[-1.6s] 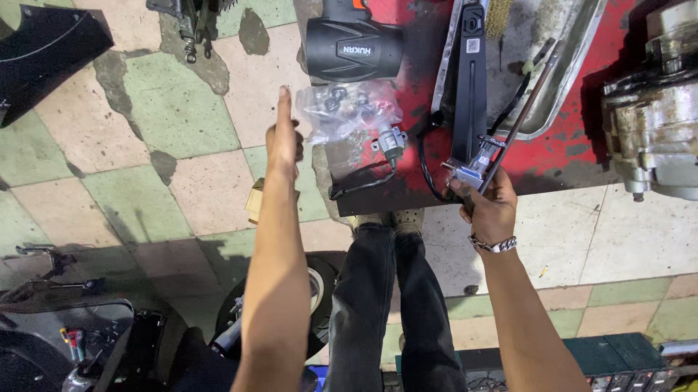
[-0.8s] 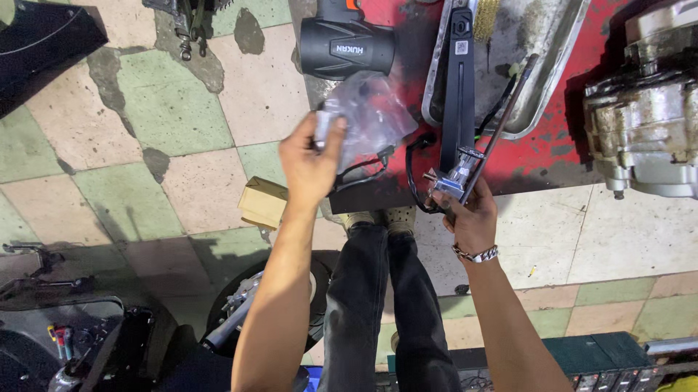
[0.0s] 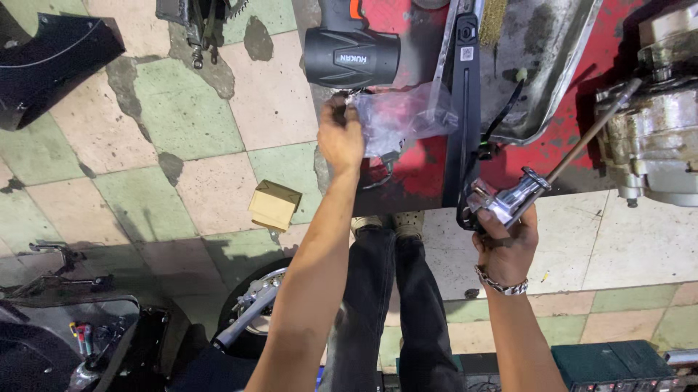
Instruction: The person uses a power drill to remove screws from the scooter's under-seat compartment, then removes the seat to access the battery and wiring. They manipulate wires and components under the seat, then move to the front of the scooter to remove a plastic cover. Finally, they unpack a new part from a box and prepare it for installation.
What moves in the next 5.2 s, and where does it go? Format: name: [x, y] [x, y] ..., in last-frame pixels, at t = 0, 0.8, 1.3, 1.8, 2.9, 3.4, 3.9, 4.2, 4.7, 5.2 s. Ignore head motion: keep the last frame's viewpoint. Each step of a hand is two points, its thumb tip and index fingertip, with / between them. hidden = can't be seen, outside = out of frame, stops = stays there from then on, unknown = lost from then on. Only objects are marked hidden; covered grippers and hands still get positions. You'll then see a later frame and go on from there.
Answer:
chrome ignition lock with black cable: [508, 200] [465, 196] [473, 186] [517, 188] outside outside outside [365, 271] [295, 314] [451, 240]
T-handle socket wrench: [576, 150] [516, 143] [524, 133] hidden outside outside outside [347, 168] [263, 265] [476, 206]
clear plastic bag: [404, 118] [419, 133] [392, 136] stops
left hand: [354, 104]/[342, 101] [388, 100]/[383, 96] [407, 91]/[401, 87] [283, 42]/[282, 84] unknown
right hand: [482, 211]/[504, 192] [443, 214]/[466, 190] [450, 205]/[469, 184] [491, 220]/[517, 171] outside outside [334, 23]/outside [356, 311]/[364, 260] [303, 343]/[299, 303] [434, 261]/[452, 234]

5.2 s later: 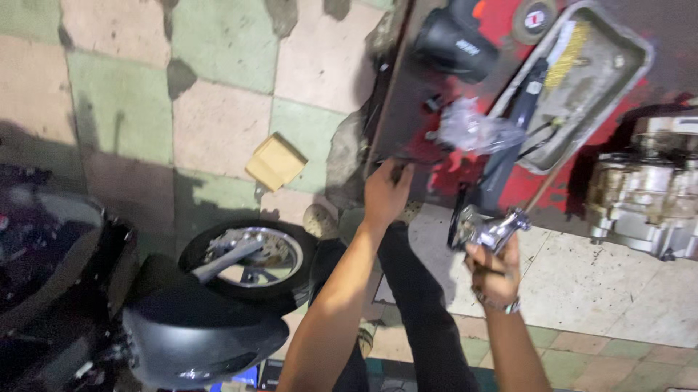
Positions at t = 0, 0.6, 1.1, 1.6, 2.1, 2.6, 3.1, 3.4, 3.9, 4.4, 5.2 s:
chrome ignition lock with black cable: [493, 230] [540, 147] [465, 166] [433, 156] [426, 152] [419, 157] stops
T-handle socket wrench: [537, 201] [587, 102] [501, 114] [452, 142] [448, 135] [465, 148] [456, 131] stops
clear plastic bag: [476, 128] [462, 129] [365, 176] [271, 170] [302, 163] [270, 186] [318, 209] [335, 239] [288, 245] [282, 235] [281, 236]
small cardboard box: [276, 162] [276, 162] [276, 162] [263, 154] [273, 154] stops
grey metal ignition switch with wire: [438, 138] [419, 135] [336, 186] hidden hidden hidden hidden [328, 218] [339, 213] [308, 270] [314, 271]
left hand: [411, 166]/[404, 163] [456, 145]/[423, 132] [361, 193]/[350, 192] [267, 181]/[272, 179] [295, 170]/[294, 177] [264, 202]/[271, 191] [311, 223]/[314, 207] [327, 252]/[302, 212] [292, 245]/[283, 248] [276, 246]/[271, 226] [301, 253]/[290, 255]
right hand: [468, 246]/[491, 226] [519, 163]/[539, 140] [450, 183]/[467, 163] [422, 170]/[441, 155] [421, 165]/[437, 146] [438, 185]/[450, 177] [341, 219]/[344, 206] [331, 213]/[322, 212] [342, 211]/[347, 198] [309, 292]/[322, 222] [304, 299]/[325, 269]

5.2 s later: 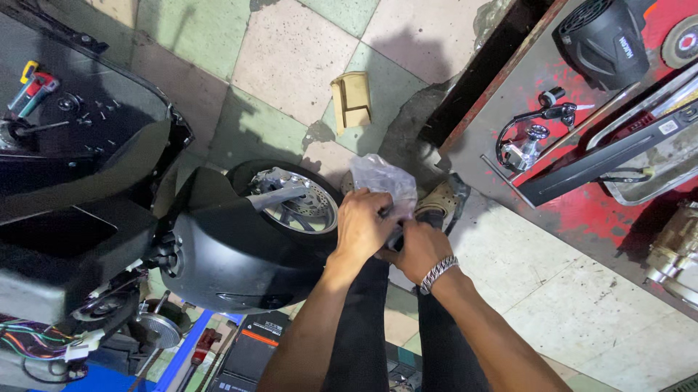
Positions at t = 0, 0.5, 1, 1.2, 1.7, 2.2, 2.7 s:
clear plastic bag: [385, 185] [364, 200] [372, 198] [371, 200] [355, 204] [376, 195] [366, 197]
grey metal ignition switch with wire: [395, 231] [405, 217] [388, 248] [390, 238] [391, 216] hidden hidden
left hand: [403, 208]/[389, 208] [371, 203]/[363, 214] [392, 214]/[373, 221] [387, 222]/[371, 222] [388, 211]/[381, 219] [375, 213]/[367, 223] [381, 217]/[371, 224]
right hand: [379, 255]/[406, 232] [395, 235]/[418, 183] [385, 283]/[389, 222] [395, 255]/[382, 228] [385, 241]/[400, 208] [392, 264]/[394, 232] [389, 255]/[385, 256]

